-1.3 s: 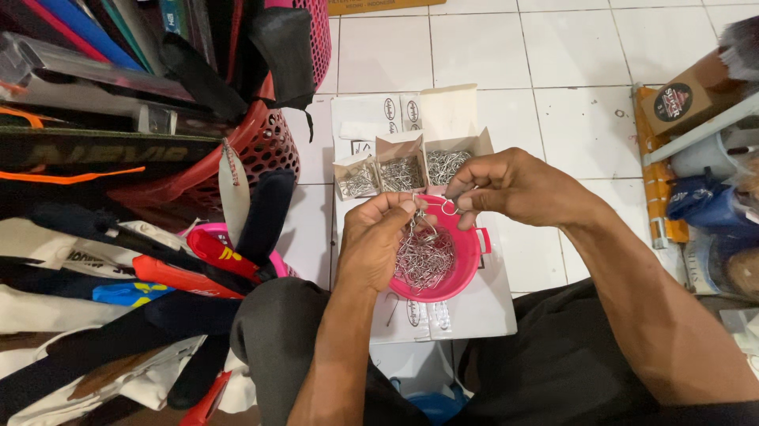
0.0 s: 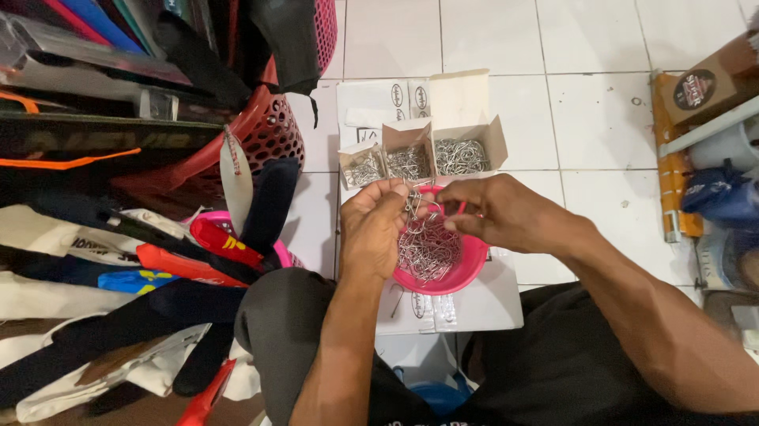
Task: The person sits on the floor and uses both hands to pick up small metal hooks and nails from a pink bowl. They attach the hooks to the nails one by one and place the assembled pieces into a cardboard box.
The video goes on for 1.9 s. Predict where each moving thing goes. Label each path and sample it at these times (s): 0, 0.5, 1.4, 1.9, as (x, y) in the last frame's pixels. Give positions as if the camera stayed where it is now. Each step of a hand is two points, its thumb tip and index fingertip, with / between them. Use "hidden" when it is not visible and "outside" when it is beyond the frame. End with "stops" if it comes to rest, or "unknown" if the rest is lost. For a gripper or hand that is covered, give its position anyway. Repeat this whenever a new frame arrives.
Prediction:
tangled bunch of metal hooks: (413, 207) (408, 207) (426, 216) (437, 221)
left hand: (397, 192)/(402, 186) (401, 191)/(408, 188) (422, 212)/(432, 209) (434, 207)/(441, 204)
right hand: (450, 225)/(439, 219) (460, 210)/(451, 221) (466, 202)/(458, 212) (457, 200)/(452, 209)

